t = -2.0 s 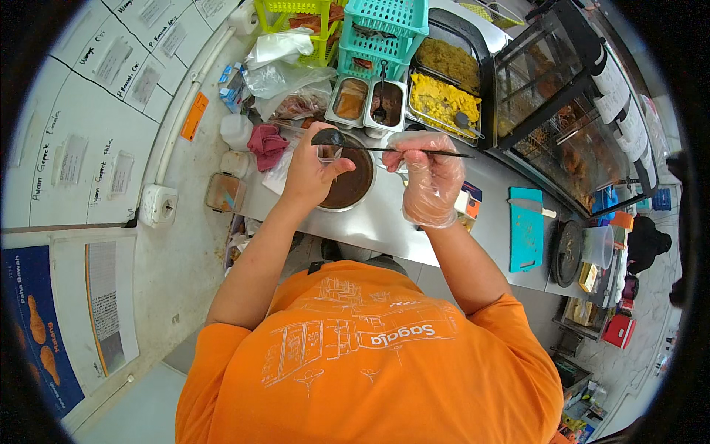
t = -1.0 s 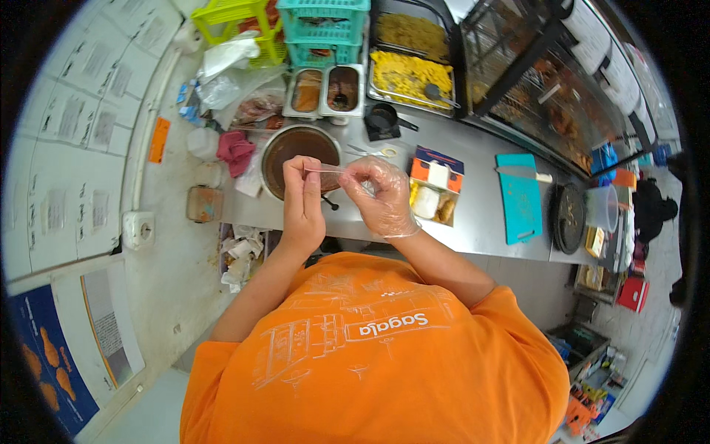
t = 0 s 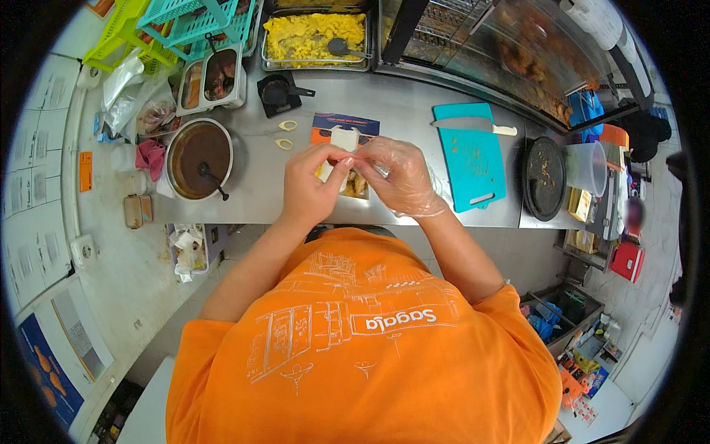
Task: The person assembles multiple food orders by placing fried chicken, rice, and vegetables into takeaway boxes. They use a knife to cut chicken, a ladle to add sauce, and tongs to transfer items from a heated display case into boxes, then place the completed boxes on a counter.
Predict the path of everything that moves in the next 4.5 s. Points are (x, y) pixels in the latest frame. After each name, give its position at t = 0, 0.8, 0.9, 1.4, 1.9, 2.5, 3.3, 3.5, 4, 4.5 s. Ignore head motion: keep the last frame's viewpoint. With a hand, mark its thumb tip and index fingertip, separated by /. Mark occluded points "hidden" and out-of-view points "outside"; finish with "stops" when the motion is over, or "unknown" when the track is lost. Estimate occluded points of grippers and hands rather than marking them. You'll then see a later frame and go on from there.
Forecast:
small clear sauce bag: (353, 159) (314, 170) (314, 170) (314, 167) hidden hidden hidden hidden hidden hidden
orange and navy takeaway box: (344, 150) (344, 150) (344, 150) (344, 150) (344, 150) (344, 150) (344, 150) (363, 158) (377, 163) (387, 250)
white order receipt: hidden hidden hidden hidden hidden hidden hidden outside hidden (402, 124)
left hand: (347, 159)/(344, 159) (309, 174)/(299, 156) (309, 176)/(302, 156) (311, 177)/(308, 157) (313, 177)/(307, 158) (309, 178)/(304, 163) (312, 179)/(312, 162) (324, 172)/(325, 160) unknown
right hand: (358, 163)/(362, 160) (320, 183)/(321, 166) (324, 181)/(324, 164) (320, 175)/(320, 163) (318, 177)/(318, 170) (318, 138)/(318, 131) (330, 72)/(338, 60) (366, 146)/(375, 121) (381, 199)/(393, 192) (361, 262)/(375, 248)

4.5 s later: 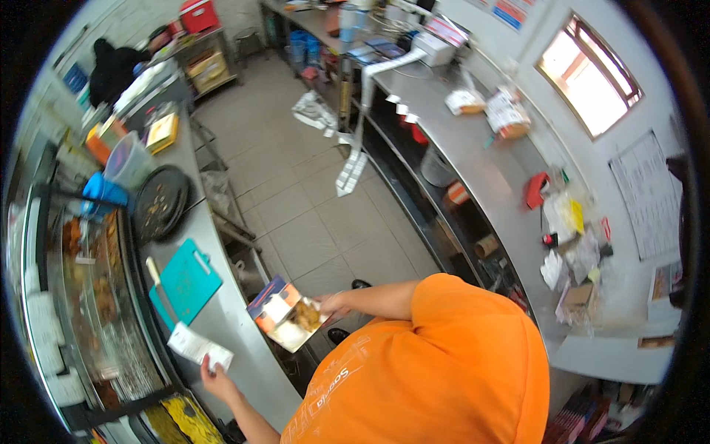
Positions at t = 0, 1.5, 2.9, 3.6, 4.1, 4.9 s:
orange and navy takeaway box: (287, 314) (479, 146) (479, 146) hidden hidden (476, 140)
white order receipt: (200, 347) (442, 159) (421, 173) (404, 225) (324, 252) (428, 161)
left hand: (218, 364)/(205, 354) (418, 174)/(411, 158) (291, 221)/(288, 219) (295, 246)/(288, 235) (336, 232)/(321, 225) (444, 138)/(443, 124)
right hand: (317, 320)/(304, 307) (444, 161)/(450, 150) (429, 175)/(429, 163) (400, 242)/(408, 242) (339, 245)/(338, 245) (468, 152)/(471, 150)

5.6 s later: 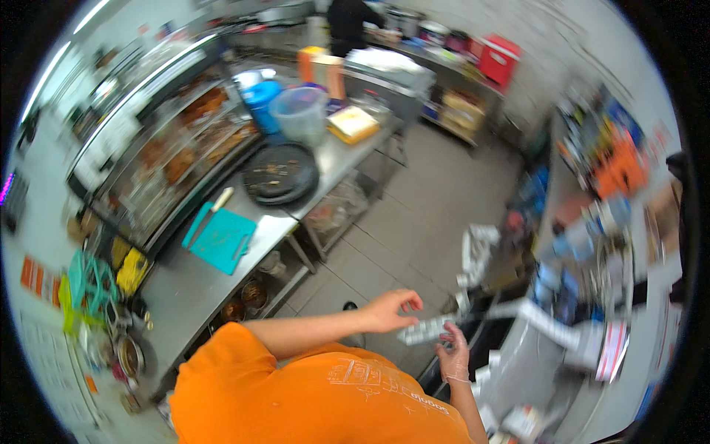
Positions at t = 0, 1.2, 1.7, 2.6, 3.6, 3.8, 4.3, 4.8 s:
pink and blue takeaway box: hidden hidden hidden hidden (307, 98) (305, 80) (312, 117) (299, 152)
left hand: (416, 324)/(418, 308) (90, 185)/(86, 179) (81, 172)/(76, 168) (78, 164)/(77, 162) (294, 146)/(280, 143) (297, 137)/(282, 136) (305, 132)/(310, 130) (293, 167)/(282, 173)
right hand: (437, 347)/(445, 323) (275, 175)/(274, 172) (260, 193)/(261, 194) (261, 206)/(263, 208) (322, 104)/(314, 101) (316, 75)/(311, 74) (326, 111)/(315, 112) (336, 147)/(305, 146)

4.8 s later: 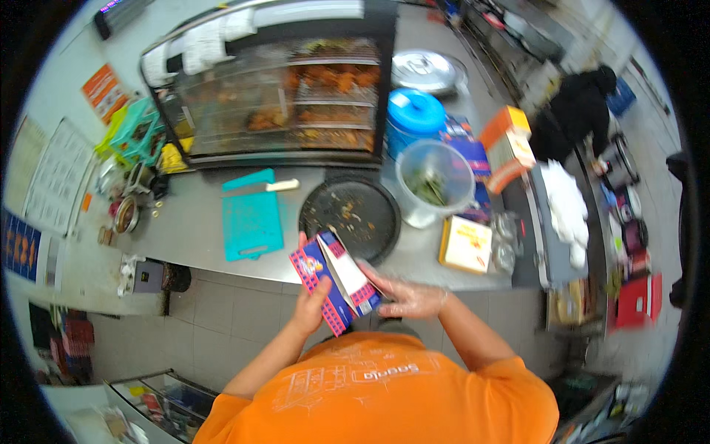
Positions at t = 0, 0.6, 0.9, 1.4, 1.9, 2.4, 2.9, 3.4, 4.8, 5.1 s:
pink and blue takeaway box: (335, 282) (418, 219) (436, 237) (472, 254) (465, 227) (295, 253) (197, 237) (186, 200) stops
pink and blue takeaway box: hidden hidden hidden hidden hidden hidden hidden (478, 184) (403, 232) (328, 223)
paper-wrapped rice portion: (578, 256) (578, 256) (578, 256) (573, 251) (460, 242) (283, 268) hidden hidden hidden hidden
paper-wrapped rice portion: hidden hidden hidden hidden hidden (573, 230) (406, 260) stops
left hand: (326, 275)/(324, 254) (413, 257)/(415, 236) (415, 246)/(417, 210) (439, 251)/(451, 224) (438, 230)/(433, 217) (287, 266)/(261, 260) (191, 236)/(184, 250) (326, 244)/(318, 222) (386, 240)/(409, 238) (302, 234)/(326, 222)
right hand: (380, 310)/(362, 264) (424, 252)/(449, 214) (449, 252)/(448, 230) (565, 253)/(580, 244) (494, 243)/(505, 229) (565, 217)/(574, 217) (408, 267)/(416, 254) (471, 220)/(466, 199) (419, 246)/(411, 248) (402, 222)/(374, 206)

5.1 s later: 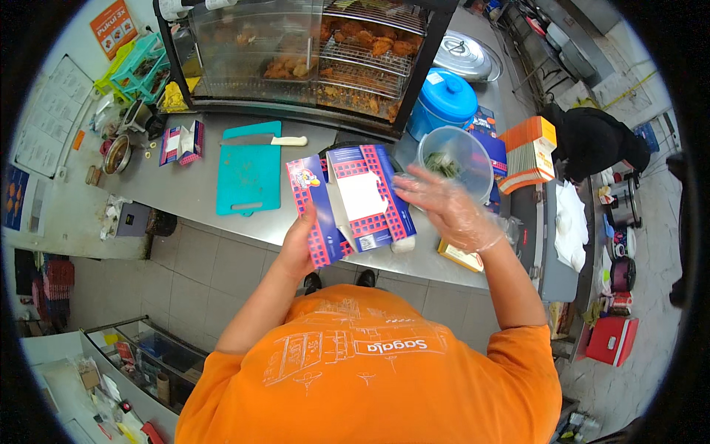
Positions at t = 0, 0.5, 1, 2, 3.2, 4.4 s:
pink and blue takeaway box: (349, 203) (300, 203) (295, 218) (386, 187) (172, 177) (172, 177)
paper-wrapped rice portion: (404, 244) (404, 244) (404, 244) (370, 210) hidden hidden
left hand: (309, 202)/(335, 191) (297, 224)/(298, 195) (268, 218)/(268, 181) (344, 219)/(351, 184) (255, 195)/(245, 177) (280, 220)/(271, 196)
right hand: (421, 211)/(396, 188) (318, 226)/(343, 180) (320, 221)/(316, 197) (366, 217)/(388, 203) (506, 143)/(503, 134) (293, 223)/(292, 211)

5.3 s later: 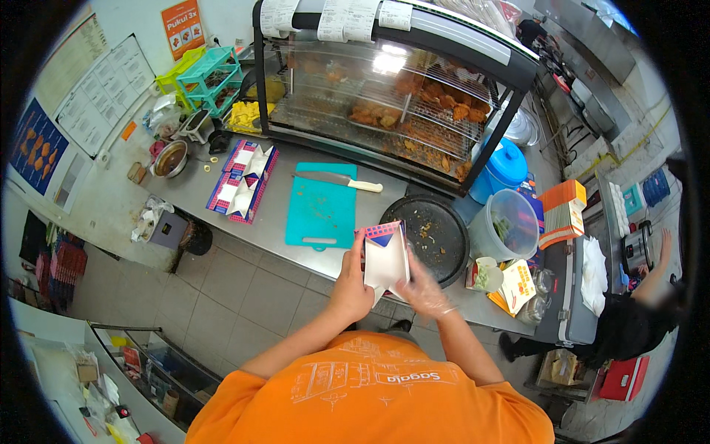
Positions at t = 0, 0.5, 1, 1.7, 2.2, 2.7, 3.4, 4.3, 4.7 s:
pink and blue takeaway box: (384, 255) (385, 274) (443, 282) (477, 267) (421, 250) (300, 252) (296, 213) (328, 216) (330, 217)
paper-wrapped rice portion: hidden hidden hidden (593, 265) (420, 260) (288, 271) (286, 228) (314, 223) (317, 229)
fried chicken piece: hidden hidden hidden hidden hidden hidden (438, 155) (334, 227) (338, 230)
left hand: (367, 283)/(359, 231) (355, 276)/(363, 243) (405, 288)/(432, 258) (454, 289)/(465, 254) (400, 271)/(400, 238) (272, 265)/(266, 246) (285, 226)/(268, 209) (310, 224)/(307, 201) (251, 219)/(237, 212)
right hand: (402, 273)/(410, 241) (410, 276)/(406, 254) (467, 301)/(483, 267) (589, 257)/(597, 255) (434, 264)/(433, 241) (424, 130)/(435, 122) (423, 154)/(435, 144) (438, 130)/(460, 114) (471, 119)/(478, 114)

